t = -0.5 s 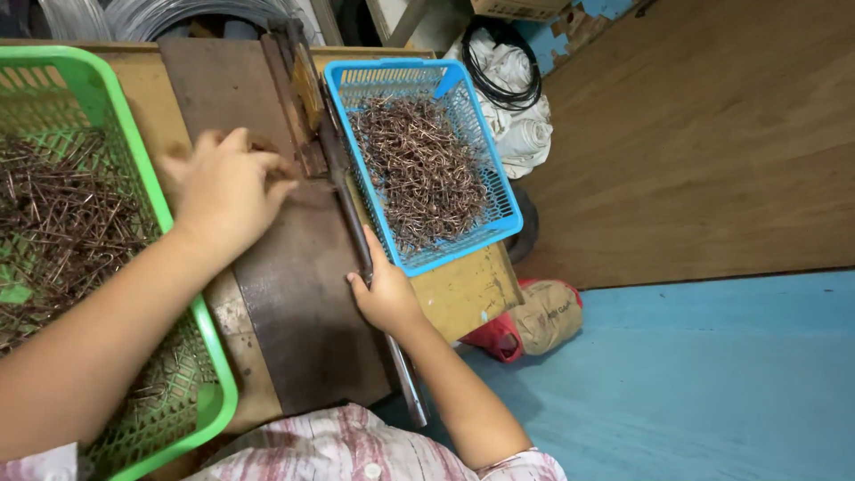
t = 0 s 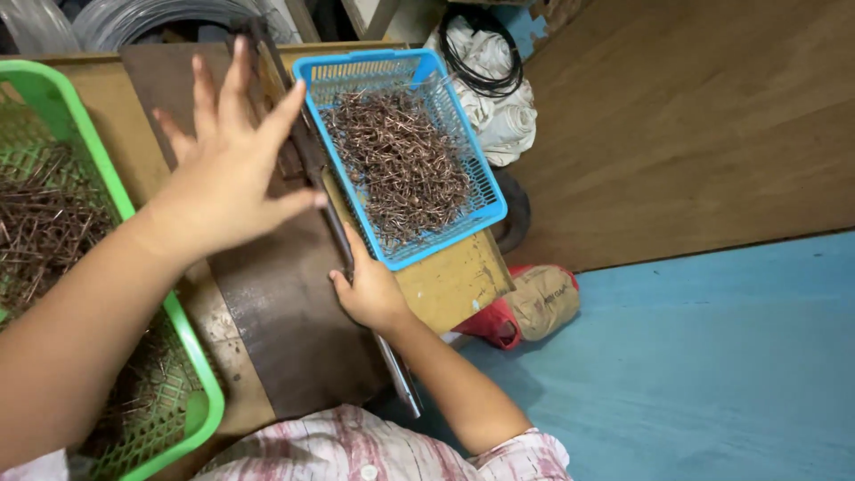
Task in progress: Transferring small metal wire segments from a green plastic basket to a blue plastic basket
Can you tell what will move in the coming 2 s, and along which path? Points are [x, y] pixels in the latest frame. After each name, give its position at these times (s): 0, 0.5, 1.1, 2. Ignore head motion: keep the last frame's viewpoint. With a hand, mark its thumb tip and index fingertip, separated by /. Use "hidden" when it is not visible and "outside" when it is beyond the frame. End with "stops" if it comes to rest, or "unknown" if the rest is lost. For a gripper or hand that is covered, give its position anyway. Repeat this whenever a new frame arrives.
handful of copper-colored wire segments: hidden hidden [30, 210] [58, 219]
left hand: [324, 207]/[304, 74] [277, 264]/[218, 172] [118, 222]/outside [74, 269]/[80, 210]
right hand: [335, 274]/[346, 222] [329, 272]/[341, 220] [348, 255]/[358, 206] [353, 241]/[360, 192]

